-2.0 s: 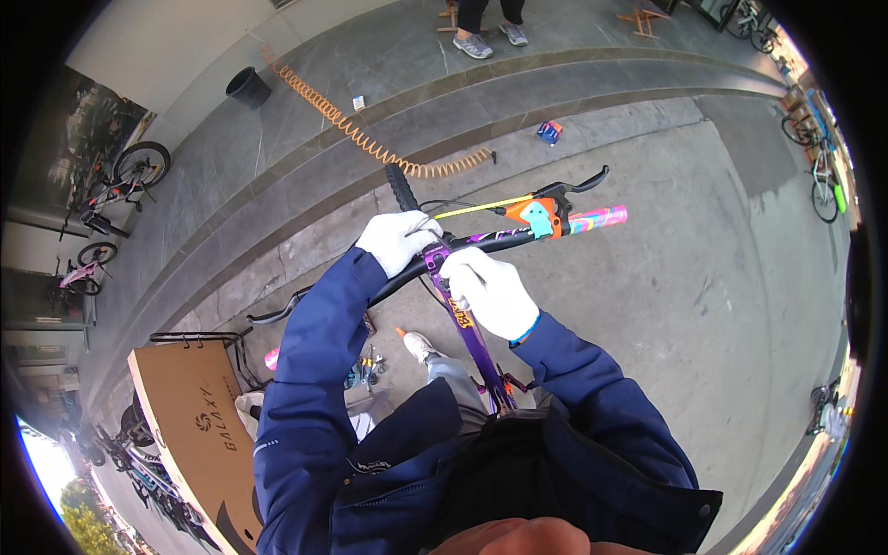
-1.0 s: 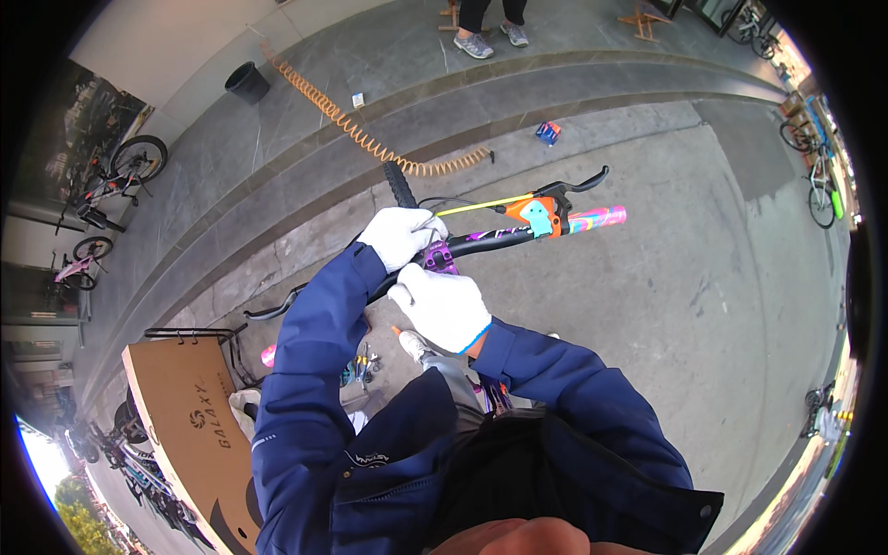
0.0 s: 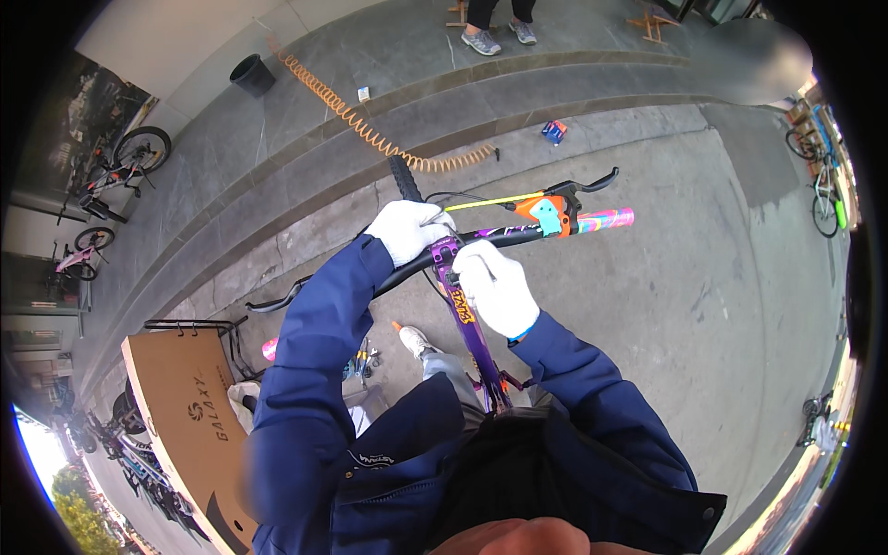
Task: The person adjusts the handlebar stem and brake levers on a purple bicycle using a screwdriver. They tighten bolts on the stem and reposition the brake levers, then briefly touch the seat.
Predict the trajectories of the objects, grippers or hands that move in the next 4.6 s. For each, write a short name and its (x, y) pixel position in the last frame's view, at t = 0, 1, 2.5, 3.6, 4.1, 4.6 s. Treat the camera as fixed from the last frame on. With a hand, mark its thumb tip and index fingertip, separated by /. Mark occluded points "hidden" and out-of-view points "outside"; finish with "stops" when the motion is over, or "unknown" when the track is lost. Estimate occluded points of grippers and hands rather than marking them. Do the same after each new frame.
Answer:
purple bicycle: (461, 305) (460, 305) (459, 308) (455, 284) (460, 305) (457, 284)
thin metal hex key: (459, 243) (469, 234) (471, 248) (438, 261) (468, 256) (434, 258)
left hand: (444, 233)/(446, 232) (443, 235)/(445, 232) (447, 248)/(451, 243) (449, 251)/(450, 246) stops
right hand: (463, 261)/(459, 264) (489, 239)/(476, 254) (498, 257)/(488, 272) (394, 308)/(410, 299) (475, 283)/(470, 290) (389, 303)/(406, 293)

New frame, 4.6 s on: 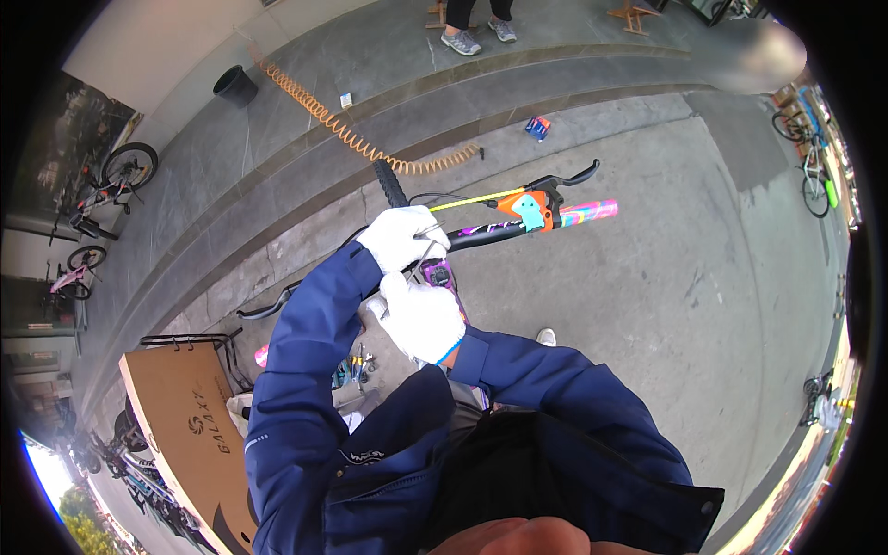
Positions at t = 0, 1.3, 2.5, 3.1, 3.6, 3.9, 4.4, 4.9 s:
purple bicycle: (445, 283) (444, 284) (448, 305) (445, 308) (448, 304) (433, 275) (449, 298) (449, 305)
thin metal hex key: (420, 259) (427, 261) (440, 253) (430, 260) (403, 271) (428, 262) (412, 271) (441, 262)
left hand: (438, 255)/(438, 248) (438, 253)/(439, 247) (424, 260)/(418, 252) stops
right hand: (379, 305)/(394, 295) (388, 311)/(406, 306) (469, 251)/(459, 269) (439, 298)/(435, 296) (357, 324)/(378, 312) (439, 296)/(436, 297) (380, 326)/(394, 313) (454, 287)/(450, 294)

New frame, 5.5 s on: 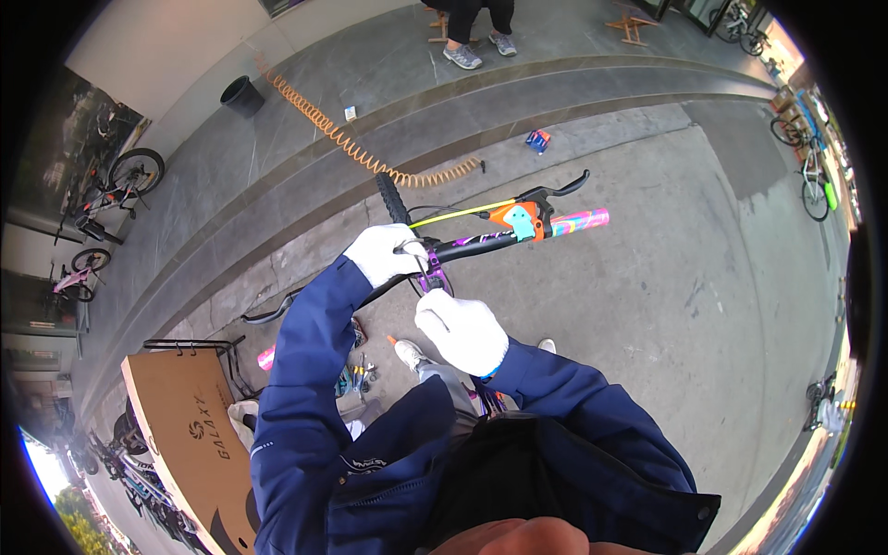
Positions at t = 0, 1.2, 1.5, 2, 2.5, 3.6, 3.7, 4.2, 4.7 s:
purple bicycle: (438, 283) (445, 311) (446, 311) (445, 313) (445, 329) (443, 323) (442, 323) (438, 330) (420, 328)
thin metal hex key: (423, 273) (455, 257) (458, 259) (444, 262) (469, 311) (275, 334) (277, 337) hidden hidden
left hand: (421, 266)/(421, 261) (437, 263)/(431, 257) (436, 263)/(432, 256) (435, 265)/(432, 258) (437, 309)/(428, 294) (277, 319)/(279, 339) (285, 321)/(283, 340) (309, 355)/(290, 354) (297, 361)/(283, 362)
right hand: (419, 322)/(424, 316) (479, 262)/(474, 281) (483, 261)/(477, 280) (459, 275)/(451, 288) (503, 324)/(492, 319) (563, 222)/(573, 211) (561, 222)/(572, 211) (561, 232)/(575, 221) (546, 225)/(559, 219)

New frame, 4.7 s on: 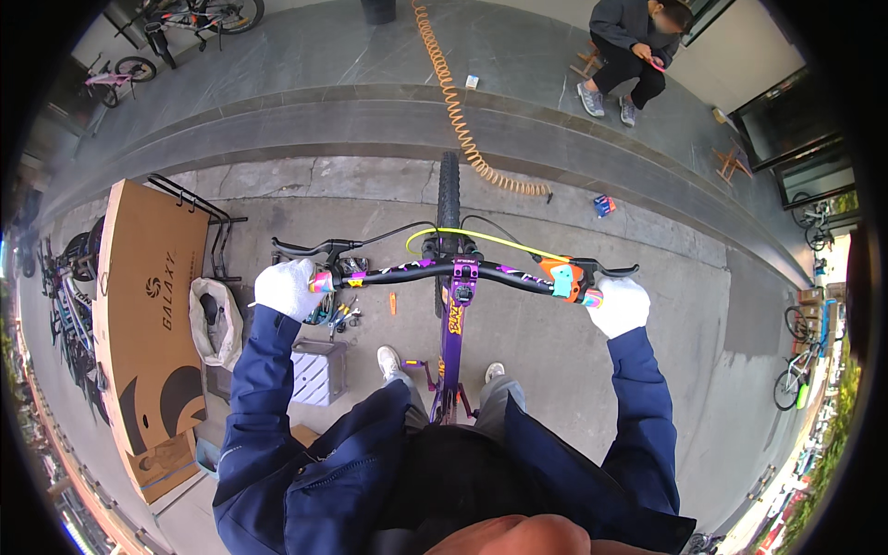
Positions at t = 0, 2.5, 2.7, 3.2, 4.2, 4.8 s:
purple bicycle: (455, 318) (470, 331) (470, 330) (465, 333) (465, 325) (466, 334)
left hand: (320, 285)/(306, 278) (323, 296)/(311, 288) (322, 303)/(311, 295) (329, 281)/(310, 279) stops
right hand: (590, 294)/(603, 296) (601, 301)/(613, 280) (602, 306)/(615, 287) (605, 290)/(618, 269) (604, 280)/(613, 260) (596, 297)/(610, 274)

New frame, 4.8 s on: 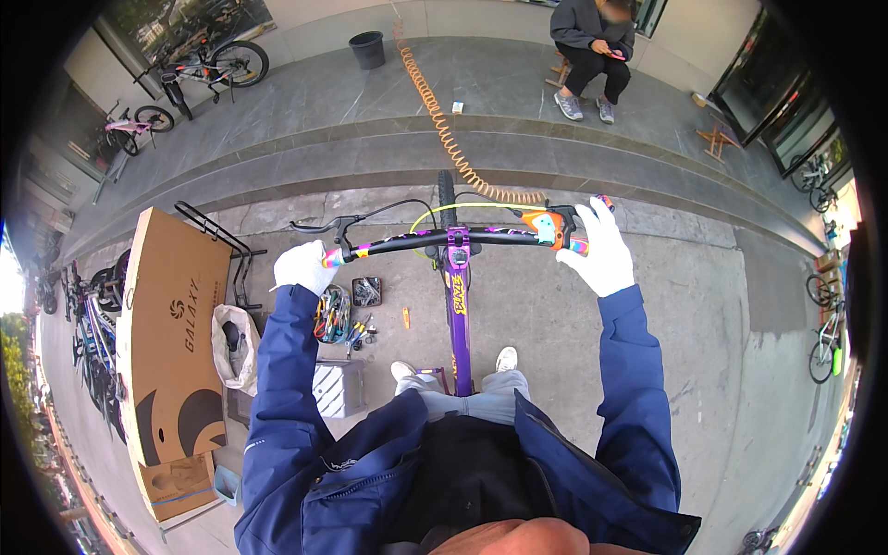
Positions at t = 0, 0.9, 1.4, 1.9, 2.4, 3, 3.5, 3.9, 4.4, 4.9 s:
thin metal hex key: hidden (488, 268) (495, 267) (493, 267) (494, 268) (485, 266) (475, 265) (475, 267) (479, 288) (478, 262)
right hand: (576, 241)/(582, 213) (521, 266)/(528, 257) (522, 263)/(528, 249) (543, 256)/(533, 253) (533, 251)/(526, 256) (530, 262)/(525, 255) (478, 274)/(479, 267) (477, 272)/(478, 265) (472, 309)/(467, 303) (487, 248)/(479, 245)

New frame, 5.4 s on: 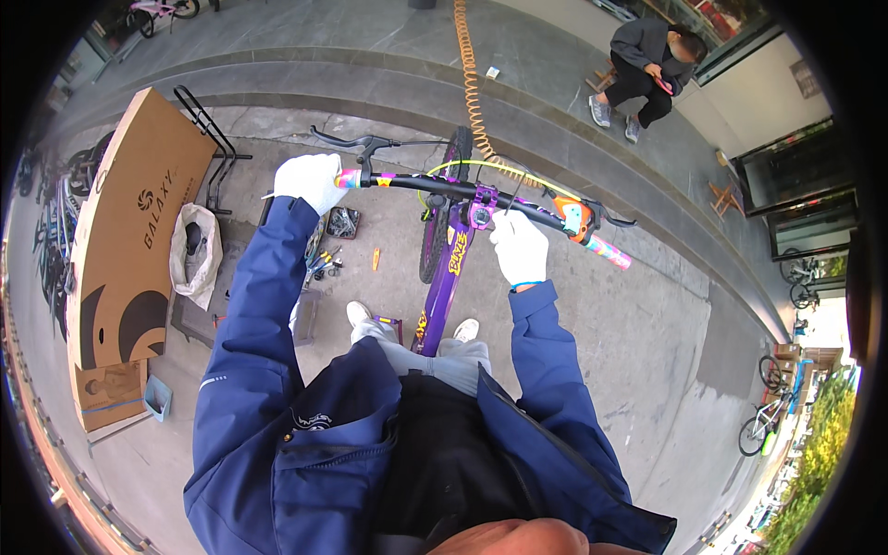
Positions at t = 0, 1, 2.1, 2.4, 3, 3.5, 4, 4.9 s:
thin metal hex key: (268, 196) (266, 197) (265, 198) (267, 198) (269, 198) (323, 158) (423, 230) hidden
thin metal hex key: (515, 193) (467, 265) (471, 265) (493, 250) (505, 225) (505, 224) (515, 208) (478, 199)
left hand: (344, 181)/(330, 176) (342, 182)/(328, 177) (343, 181)/(328, 177) (341, 183)/(329, 177) (343, 183)/(331, 179) (343, 166)/(341, 157) (438, 227)/(442, 219) (469, 222)/(467, 217)
right hand: (496, 220)/(496, 222) (496, 241)/(497, 229) (483, 246)/(477, 240) (483, 276)/(490, 251) (525, 209)/(516, 211) (526, 212)/(520, 209) (541, 187)/(529, 194) (499, 168)/(494, 174)

